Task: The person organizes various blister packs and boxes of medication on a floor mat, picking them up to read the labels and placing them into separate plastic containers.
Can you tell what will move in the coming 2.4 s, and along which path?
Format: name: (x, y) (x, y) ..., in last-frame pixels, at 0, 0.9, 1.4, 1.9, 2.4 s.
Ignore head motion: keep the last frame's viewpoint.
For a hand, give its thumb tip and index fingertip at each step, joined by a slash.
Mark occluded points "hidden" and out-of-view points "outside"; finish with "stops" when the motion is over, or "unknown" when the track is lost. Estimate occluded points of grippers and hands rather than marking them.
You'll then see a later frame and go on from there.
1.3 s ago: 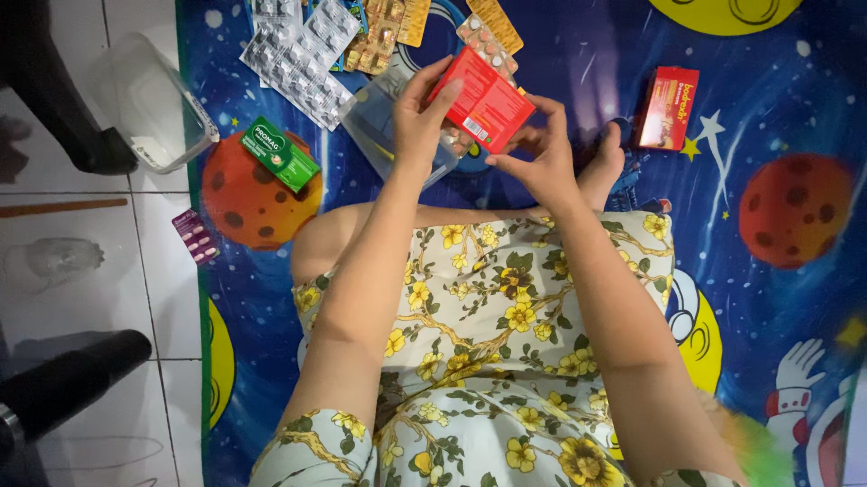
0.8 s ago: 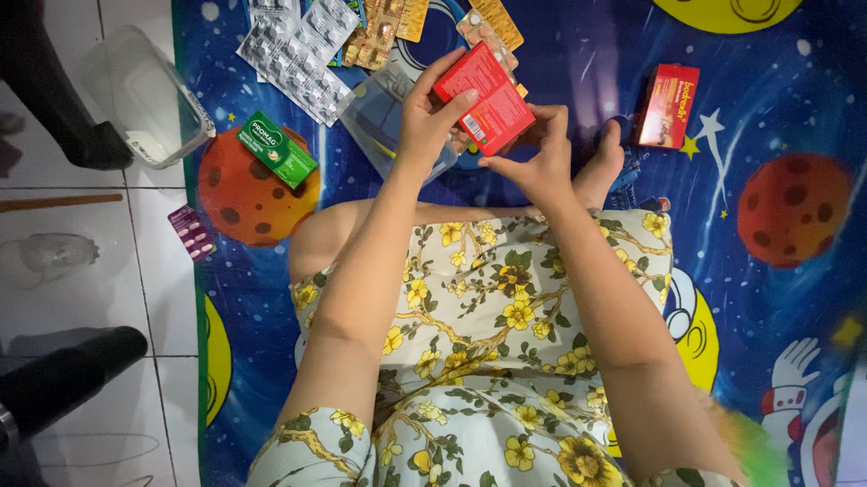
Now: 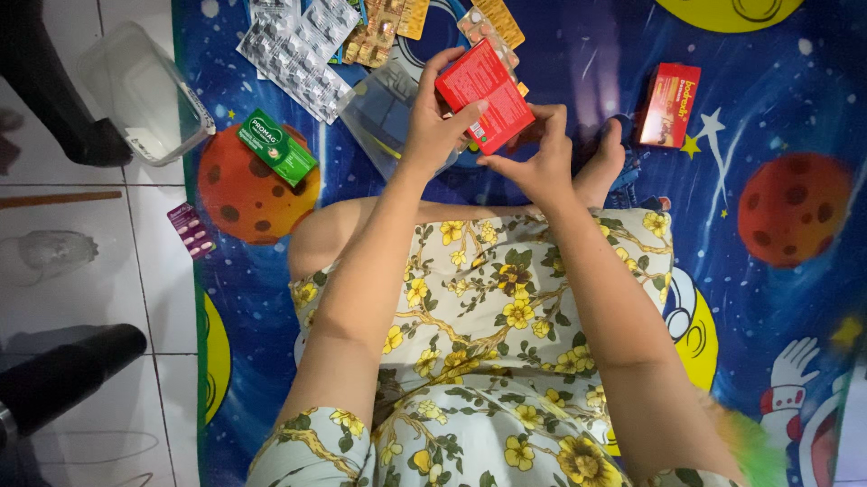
red medicine box: (484, 96) (393, 101) (423, 119) (421, 118) (402, 107)
red Bodrexin medicine box: (668, 106) (664, 94) (664, 105) (539, 101) (510, 104)
left hand: (483, 108)/(459, 53) (414, 108)/(373, 70) (434, 119)/(395, 78) (446, 107)/(392, 81) (461, 96)/(456, 77)
right hand: (477, 160)/(529, 112) (648, 89)/(680, 73) (625, 139)/(691, 137) (557, 143)/(591, 72) (532, 145)/(581, 71)

